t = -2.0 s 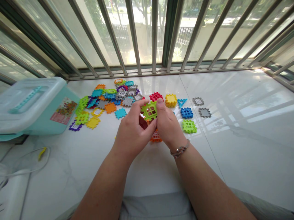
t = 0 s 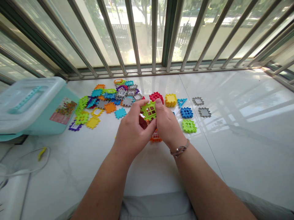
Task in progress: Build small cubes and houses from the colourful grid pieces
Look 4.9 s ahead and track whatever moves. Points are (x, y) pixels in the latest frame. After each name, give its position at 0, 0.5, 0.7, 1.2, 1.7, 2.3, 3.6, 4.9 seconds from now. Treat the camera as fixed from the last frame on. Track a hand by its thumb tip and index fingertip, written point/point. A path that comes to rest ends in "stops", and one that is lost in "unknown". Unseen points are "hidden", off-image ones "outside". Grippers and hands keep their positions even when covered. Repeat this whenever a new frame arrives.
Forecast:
lime green window grid piece: (149, 111) (148, 111) (149, 111) (148, 111) (148, 112) (148, 111) (154, 107) (143, 113)
left hand: (154, 120)/(149, 103) (153, 120)/(149, 104) (153, 121)/(149, 104) (154, 120)/(149, 104) (153, 120)/(150, 104) (154, 120)/(150, 105) (151, 115)/(148, 99) (141, 106)/(136, 103)
right hand: (156, 96)/(150, 117) (153, 98)/(150, 117) (152, 99)/(150, 117) (151, 99)/(151, 117) (151, 100)/(150, 116) (150, 100)/(149, 117) (167, 92)/(155, 112) (141, 119)/(140, 108)

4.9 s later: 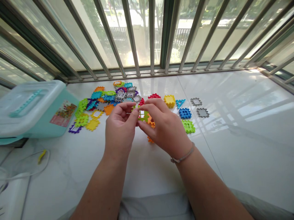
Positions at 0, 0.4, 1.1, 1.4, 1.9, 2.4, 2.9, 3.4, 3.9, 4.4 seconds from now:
lime green window grid piece: (142, 114) (144, 116) (189, 124) (187, 123) stops
solid yellow square piece: hidden hidden (130, 140) (130, 140) (129, 138) (129, 136) (129, 134) (132, 128) (134, 116) hidden
left hand: (140, 108)/(135, 105) (146, 110)/(138, 108) (127, 107)/(122, 106) (128, 107)/(123, 107) (131, 108)/(125, 107) (133, 113)/(131, 118) (133, 140)/(126, 132) (136, 130)/(128, 128) (138, 103)/(134, 109) (152, 110)/(155, 115)
right hand: (140, 120)/(139, 110) (143, 122)/(145, 114) (188, 128)/(194, 118) (187, 129)/(190, 117) (187, 130)/(190, 118) (168, 105)/(174, 117) (133, 129)/(144, 144) (130, 131)/(140, 144) (133, 124)/(137, 122) (142, 122)/(140, 116)

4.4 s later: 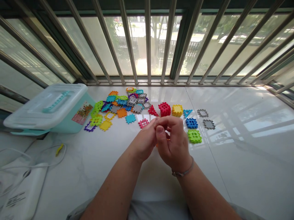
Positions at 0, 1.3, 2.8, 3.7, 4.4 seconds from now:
left hand: (166, 118)/(167, 123) (141, 110)/(153, 114) (147, 109)/(156, 116) (147, 110)/(155, 119) (149, 109)/(155, 119)
right hand: (158, 129)/(158, 124) (150, 128)/(152, 116) (154, 129)/(152, 117) (153, 129)/(152, 117) (153, 130)/(151, 120)

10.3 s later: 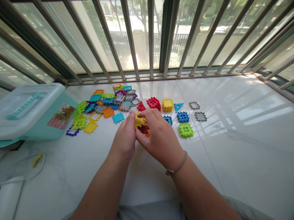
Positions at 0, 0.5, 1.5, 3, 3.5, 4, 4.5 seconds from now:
left hand: (136, 109)/(141, 117) (136, 109)/(142, 116) (138, 109)/(145, 118) (140, 108)/(145, 115) (137, 107)/(144, 112) (147, 112)/(149, 121) (150, 116)/(145, 119)
right hand: (139, 128)/(136, 120) (139, 127)/(136, 121) (141, 129)/(139, 120) (146, 128)/(149, 112) (142, 129)/(146, 112) (142, 131)/(140, 116) (143, 132)/(140, 114)

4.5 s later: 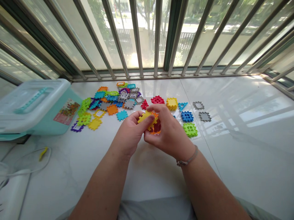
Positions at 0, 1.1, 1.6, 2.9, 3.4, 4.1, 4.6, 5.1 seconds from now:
left hand: (157, 114)/(150, 117) (151, 110)/(145, 120) (149, 108)/(144, 119) (148, 108)/(144, 119) (151, 111)/(145, 121) stops

